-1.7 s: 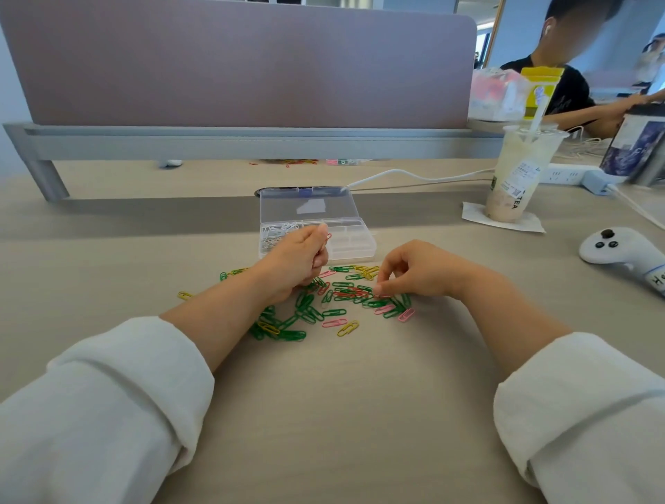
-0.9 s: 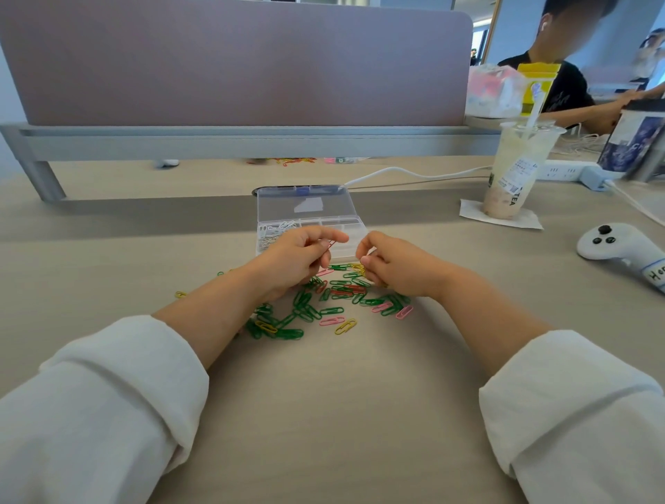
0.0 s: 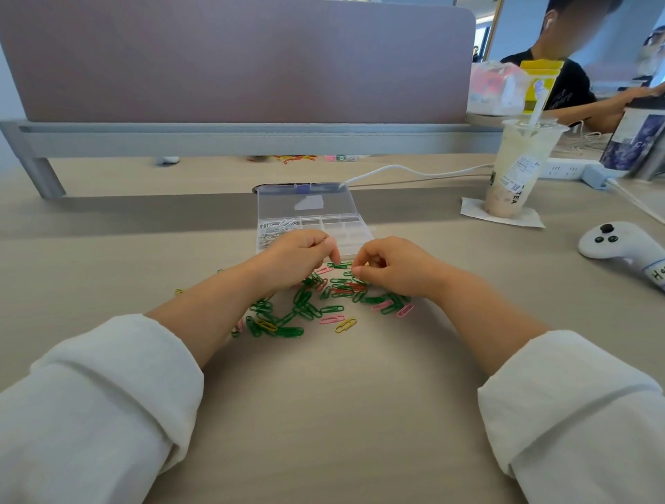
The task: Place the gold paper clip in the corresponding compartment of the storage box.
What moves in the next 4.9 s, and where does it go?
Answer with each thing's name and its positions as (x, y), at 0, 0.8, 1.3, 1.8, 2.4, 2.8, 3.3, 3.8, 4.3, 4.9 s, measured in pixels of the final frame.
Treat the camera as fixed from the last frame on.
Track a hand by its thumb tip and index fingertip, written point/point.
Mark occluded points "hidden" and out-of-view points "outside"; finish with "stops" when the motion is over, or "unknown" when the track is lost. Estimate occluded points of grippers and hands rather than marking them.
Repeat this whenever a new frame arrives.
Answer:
left hand: (335, 239)/(342, 263) (336, 253)/(332, 267) (341, 246)/(334, 258) (326, 235)/(340, 241) (320, 249)/(319, 261) (314, 274)/(309, 270) (320, 279)/(315, 269) (315, 283)/(307, 282) (286, 232)/(285, 239) (289, 225)/(277, 260)
right hand: (351, 270)/(350, 273) (350, 276)/(358, 275) (352, 281)/(364, 286) (350, 286)/(366, 296) (350, 256)/(332, 257) (310, 250)/(331, 273) (328, 279)/(330, 283) (322, 288)/(328, 288) (322, 282)/(335, 284) (328, 260)/(319, 266)

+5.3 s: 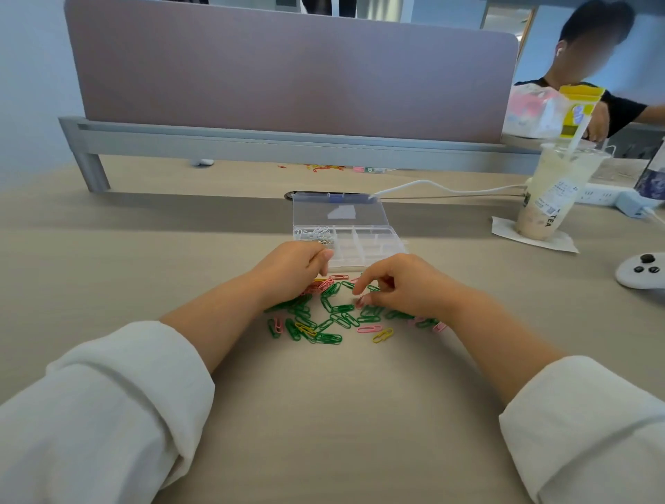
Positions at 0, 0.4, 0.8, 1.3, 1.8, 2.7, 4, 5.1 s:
left hand: (329, 245)/(322, 272) (330, 245)/(333, 265) (322, 248)/(289, 269) (318, 284)/(313, 281) (314, 294)/(313, 289) (315, 275)/(304, 279) (309, 264)/(296, 289) (301, 287)/(293, 289)
right hand: (359, 296)/(351, 295) (356, 284)/(360, 289) (342, 255)/(336, 267) (345, 251)/(350, 271) (342, 273)/(341, 276) (316, 285)/(324, 287) (324, 291)/(333, 295) (319, 258)/(336, 281)

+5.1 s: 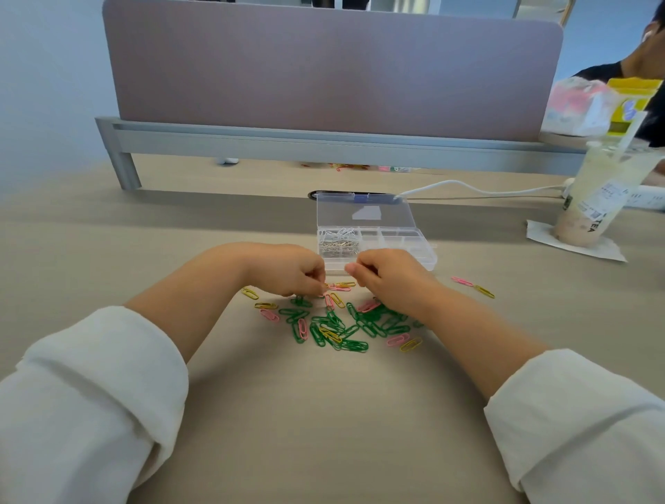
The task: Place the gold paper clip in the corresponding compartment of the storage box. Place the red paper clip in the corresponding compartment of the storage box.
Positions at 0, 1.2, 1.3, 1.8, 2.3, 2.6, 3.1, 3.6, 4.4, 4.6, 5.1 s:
clear plastic storage box: (372, 231) (370, 244) stops
left hand: (326, 290)/(317, 291) (306, 264)/(334, 265) (305, 271)/(338, 263) (301, 274)/(324, 281) (302, 273)/(326, 280) (301, 274)/(324, 282) (302, 276)/(325, 284) (320, 246)/(317, 250) (337, 272)/(319, 276) (342, 275)/(323, 282) (328, 190)/(328, 228)
right hand: (344, 261)/(362, 285) (370, 206)/(385, 251) (351, 200)/(360, 243) (334, 234)/(323, 231) (328, 230)/(325, 238) (340, 220)/(322, 229) (349, 215)/(320, 224) (355, 300)/(370, 295) (361, 304)/(363, 307) (362, 284)/(364, 289) (384, 241)/(386, 248)

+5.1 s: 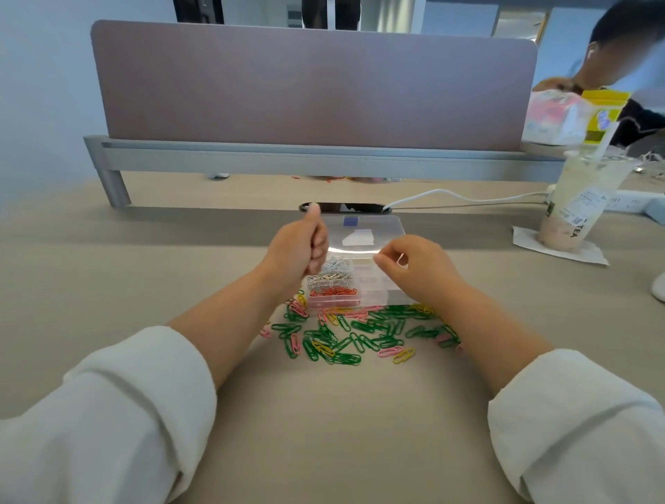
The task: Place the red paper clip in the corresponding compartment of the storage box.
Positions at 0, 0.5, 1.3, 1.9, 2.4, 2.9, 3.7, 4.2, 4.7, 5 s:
red paper clip: hidden hidden (366, 364) (366, 364) (366, 364) (366, 364) (366, 364) (366, 364) (371, 366) (361, 334)
left hand: (317, 205)/(318, 242) (350, 228)/(350, 262) (331, 245)/(356, 231) (328, 257)/(354, 245) (297, 218)/(326, 232) (286, 316)/(274, 305) (330, 281)/(328, 276) (322, 277)/(334, 278) (368, 361)/(371, 354) (359, 334)/(359, 328)
right hand: (374, 253)/(376, 260) (358, 299)/(364, 276) (357, 298)/(363, 277) (357, 298)/(364, 278) (353, 281)/(358, 275) (344, 297)/(345, 291) (365, 280)/(351, 280) (369, 301)/(376, 301) (372, 317)/(380, 316) (373, 297)/(375, 301)

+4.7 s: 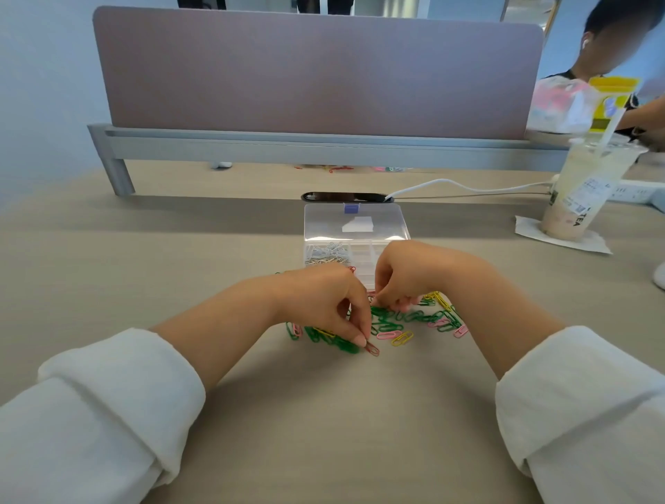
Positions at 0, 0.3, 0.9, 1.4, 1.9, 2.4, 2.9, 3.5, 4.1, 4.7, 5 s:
red paper clip: (370, 347) (360, 316) (316, 268) hidden hidden hidden hidden hidden hidden hidden hidden
pink paper clip: (264, 315) (264, 315) (264, 315) (264, 315) (264, 315) (264, 315) (264, 315) (264, 315) (264, 315) (266, 315) (272, 283)
left hand: (367, 343)/(370, 337) (358, 317)/(358, 311) (313, 270)/(319, 266) (313, 277)/(319, 269) (274, 282)/(288, 282) (264, 280)/(282, 271) (264, 282)/(271, 280) (264, 278)/(280, 273) (248, 278)/(270, 279) (269, 312)/(266, 306) (272, 277)/(265, 280)
right hand: (373, 302)/(380, 301) (373, 282)/(375, 287) (355, 262)/(338, 263) (347, 274)/(339, 270) (301, 289)/(302, 284) (312, 272)/(287, 266) (290, 286)/(292, 286) (297, 288)/(299, 290) (306, 268)/(286, 274) (280, 325)/(296, 320) (290, 308)/(296, 314)

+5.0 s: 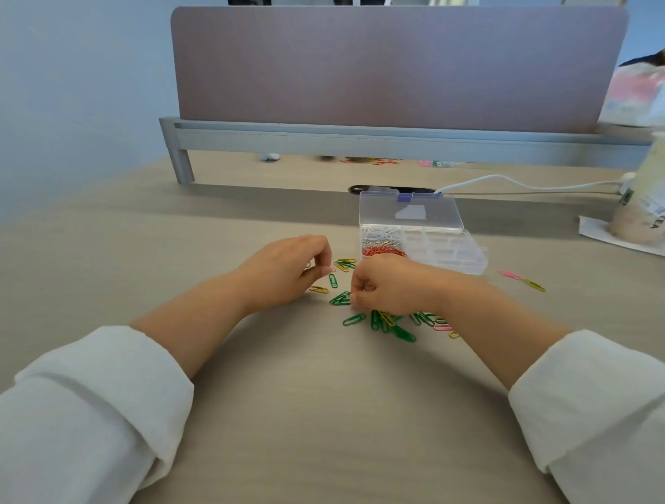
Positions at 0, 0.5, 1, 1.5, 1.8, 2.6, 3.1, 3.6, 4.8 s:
left hand: (330, 263)/(324, 265) (360, 261)/(377, 274) (399, 290)/(384, 279) (388, 258)/(379, 264) (393, 250)/(407, 250) (415, 278)/(419, 278) (405, 277)/(406, 280) (413, 248)/(410, 262) (423, 295)/(413, 290)
right hand: (347, 294)/(351, 301) (420, 257)/(404, 273) (409, 283)/(404, 280) (422, 267)/(425, 276) (445, 252)/(432, 256) (436, 285)/(435, 284) (432, 284)/(436, 287) (444, 263)/(442, 269) (441, 312)/(450, 311)

